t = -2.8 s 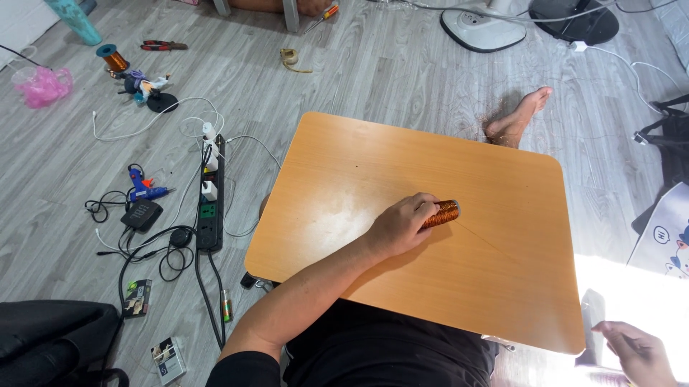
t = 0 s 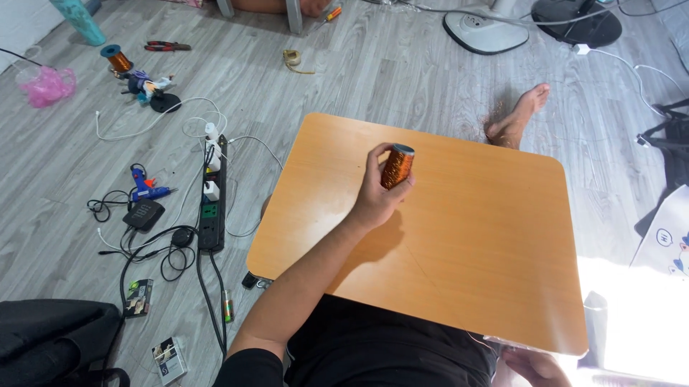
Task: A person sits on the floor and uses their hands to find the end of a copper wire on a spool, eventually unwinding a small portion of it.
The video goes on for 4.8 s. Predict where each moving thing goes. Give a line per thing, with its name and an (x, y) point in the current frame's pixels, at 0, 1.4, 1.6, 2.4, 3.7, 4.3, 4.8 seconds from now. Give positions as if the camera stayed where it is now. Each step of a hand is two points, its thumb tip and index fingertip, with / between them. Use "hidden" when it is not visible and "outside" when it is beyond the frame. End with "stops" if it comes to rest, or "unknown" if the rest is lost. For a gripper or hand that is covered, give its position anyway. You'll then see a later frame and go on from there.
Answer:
gray tube wound with copper wire: (397, 167) (384, 145) (371, 132) (406, 165) (428, 177) (439, 224) (410, 172)
left hand: (411, 180)/(396, 147) (399, 159)/(373, 127) (388, 141)/(359, 111) (415, 179)/(399, 147) (420, 176)/(424, 169) (437, 239)/(446, 212) (418, 185)/(406, 166)

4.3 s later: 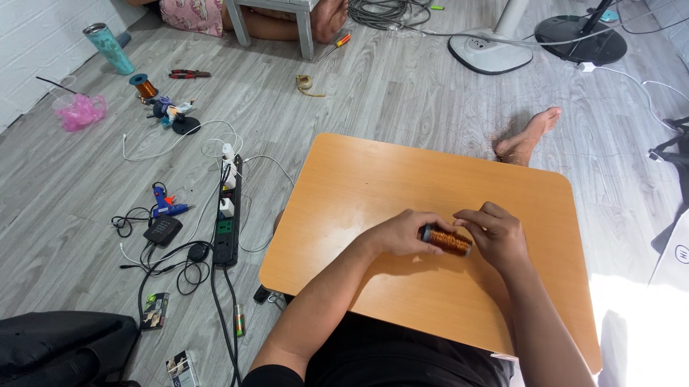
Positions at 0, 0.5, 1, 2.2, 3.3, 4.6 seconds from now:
gray tube wound with copper wire: (446, 240) (417, 190) (442, 212) (450, 241) (443, 205) (434, 207)
left hand: (444, 255)/(453, 228) (425, 202)/(413, 183) (434, 223)/(434, 204) (441, 253)/(446, 227) (433, 219)/(431, 201) (442, 226)/(433, 196)

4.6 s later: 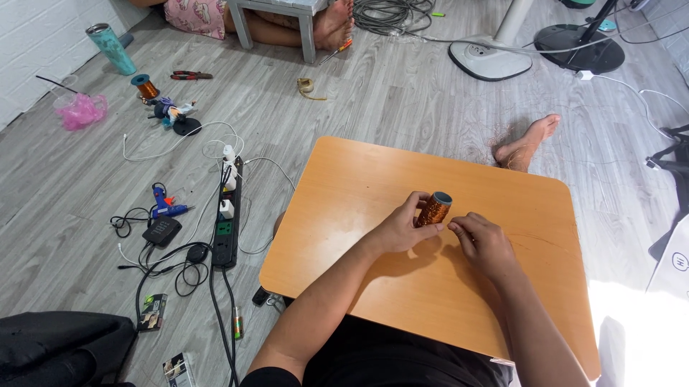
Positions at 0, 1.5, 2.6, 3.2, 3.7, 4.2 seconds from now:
gray tube wound with copper wire: (434, 211) (70, 85) (382, 161) (458, 251) (401, 182) (450, 235)
left hand: (441, 229)/(432, 200) (98, 64)/(58, 68) (400, 178)/(375, 151) (468, 268)/(473, 220) (417, 188)/(404, 171) (454, 250)/(452, 207)
right hand: (453, 224)/(451, 229) (598, 272)/(585, 260) (467, 227)/(458, 228) (500, 176)/(498, 173) (460, 223)/(451, 215) (466, 211)/(461, 208)

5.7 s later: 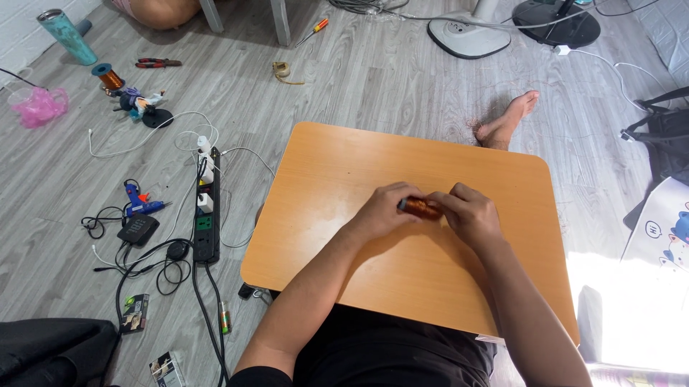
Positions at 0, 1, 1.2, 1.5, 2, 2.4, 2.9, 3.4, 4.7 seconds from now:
gray tube wound with copper wire: (421, 207) (427, 215) (413, 183) (411, 191) (429, 215) (411, 183) (413, 189) (414, 221) (398, 181)
left hand: (423, 223)/(424, 197) (419, 223)/(422, 198) (400, 181)/(408, 179) (418, 197)/(408, 174) (416, 215)/(432, 208) (413, 191)/(413, 174) (423, 200)/(412, 178) (414, 235)/(421, 211) (397, 182)/(405, 171)

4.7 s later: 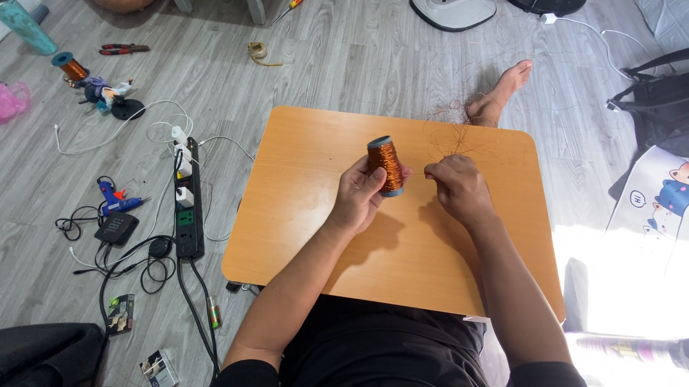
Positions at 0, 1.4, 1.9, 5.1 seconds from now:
gray tube wound with copper wire: (384, 167) (241, 112) (227, 117) hidden
left hand: (383, 168)/(391, 156) (237, 121)/(248, 101) (248, 139)/(232, 103) unknown
right hand: (429, 170)/(428, 175) (554, 159)/(543, 161) (533, 165)/(524, 161) (538, 188)/(525, 185)

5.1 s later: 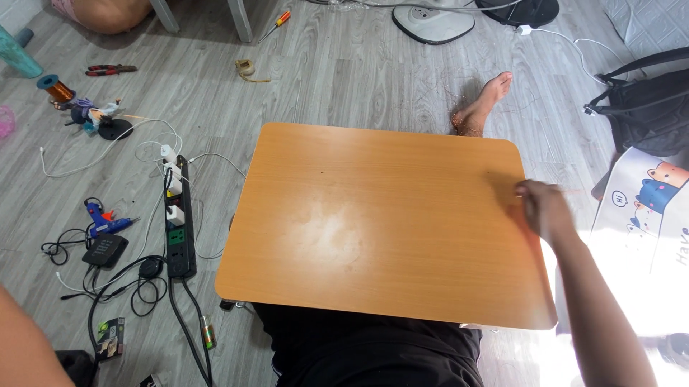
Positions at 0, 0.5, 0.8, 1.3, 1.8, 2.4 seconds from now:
gray tube wound with copper wire: hidden hidden hidden (427, 111) (422, 115) (413, 131)
right hand: (526, 194)/(513, 191) (608, 231)/(603, 226) (605, 249)/(613, 228) (435, 196)/(424, 119) (457, 161)/(383, 165) (412, 173)/(384, 189)

